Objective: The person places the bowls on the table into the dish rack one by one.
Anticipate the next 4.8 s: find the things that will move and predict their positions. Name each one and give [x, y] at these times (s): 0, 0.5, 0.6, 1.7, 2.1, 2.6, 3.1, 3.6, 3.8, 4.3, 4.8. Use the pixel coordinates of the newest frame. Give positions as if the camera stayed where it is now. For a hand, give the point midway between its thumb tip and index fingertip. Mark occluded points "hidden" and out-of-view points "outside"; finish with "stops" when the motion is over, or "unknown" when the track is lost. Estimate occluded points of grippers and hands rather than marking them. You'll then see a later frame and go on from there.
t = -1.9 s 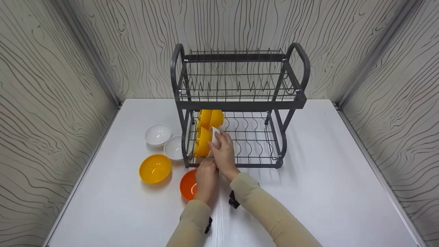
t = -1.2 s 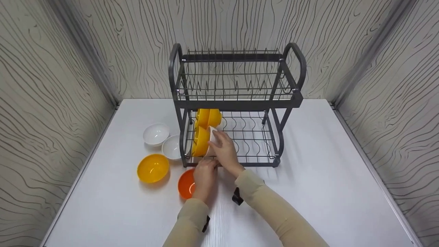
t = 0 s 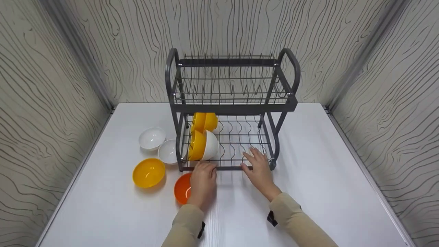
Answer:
orange bowl: [184, 189] [184, 189] [184, 189] [184, 189] [191, 186] [191, 187] [190, 188] [192, 190] [193, 190] [200, 188] [213, 187]
left hand: [221, 172] [221, 172] [220, 172] [209, 185] [210, 201] [206, 209] [206, 208] [210, 211] [212, 212] [217, 210] [229, 209]
right hand: [247, 164] [248, 170] [248, 170] [248, 171] [249, 171] [248, 171] [249, 171] [249, 171] [249, 170] [247, 174] [235, 183]

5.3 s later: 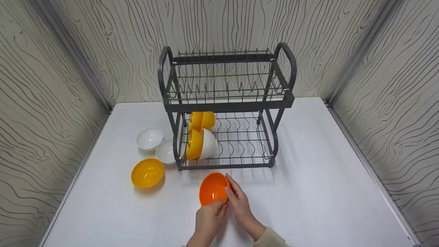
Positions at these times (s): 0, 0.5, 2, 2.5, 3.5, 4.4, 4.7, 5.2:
orange bowl: [214, 189] [215, 188] [232, 166] [232, 152] [225, 126] [220, 123] [219, 122] [217, 121]
left hand: [234, 209] [236, 209] [208, 172] stops
right hand: [231, 186] [231, 186] [247, 161] [247, 148] [234, 122] [224, 119] [221, 118] [218, 119]

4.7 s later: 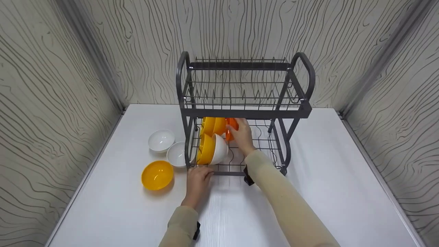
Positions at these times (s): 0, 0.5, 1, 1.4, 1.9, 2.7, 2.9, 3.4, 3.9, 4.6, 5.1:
left hand: [219, 177] [219, 177] [219, 177] [219, 177] [219, 176] [219, 177] [219, 177] [219, 177] [219, 178] [195, 180] [178, 184]
right hand: [234, 125] [230, 125] [228, 125] [228, 124] [229, 123] [236, 125] [239, 127] [249, 142] [259, 168] [262, 174] [260, 176]

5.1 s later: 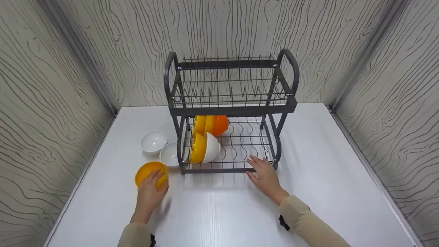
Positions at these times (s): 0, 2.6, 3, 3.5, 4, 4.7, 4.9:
yellow bowl: [151, 175] hidden [157, 169] [160, 166] [164, 164] [173, 162] [176, 162]
right hand: [252, 171] [252, 175] [252, 175] [253, 175] [252, 174] [245, 168] [241, 166]

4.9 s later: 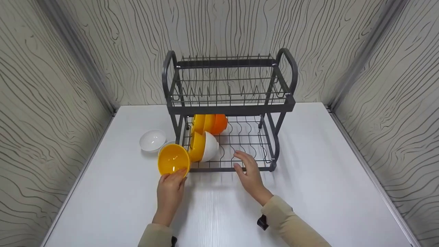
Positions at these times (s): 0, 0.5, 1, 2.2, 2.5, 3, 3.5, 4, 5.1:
yellow bowl: [174, 161] [190, 161] [204, 162] [210, 164] [211, 165] [213, 163] [224, 159] [231, 156] [229, 145]
left hand: [193, 179] [207, 180] [220, 182] [226, 185] [227, 185] [230, 185] [219, 179] [208, 174] [207, 174]
right hand: [239, 165] [230, 162] [228, 160] [225, 162] [226, 162] [228, 162] [240, 157] [246, 154] [243, 142]

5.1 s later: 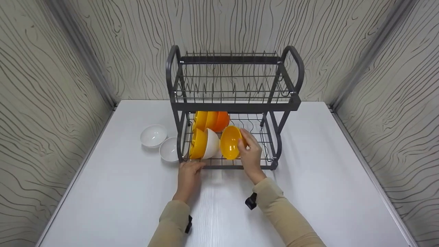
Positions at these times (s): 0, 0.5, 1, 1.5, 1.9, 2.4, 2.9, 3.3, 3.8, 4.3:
yellow bowl: [231, 143] [230, 143] [227, 144] [226, 143] stops
right hand: [246, 140] [241, 140] [237, 142] [232, 143] [228, 143] [226, 144] [223, 145] [222, 146] [224, 145] [229, 145]

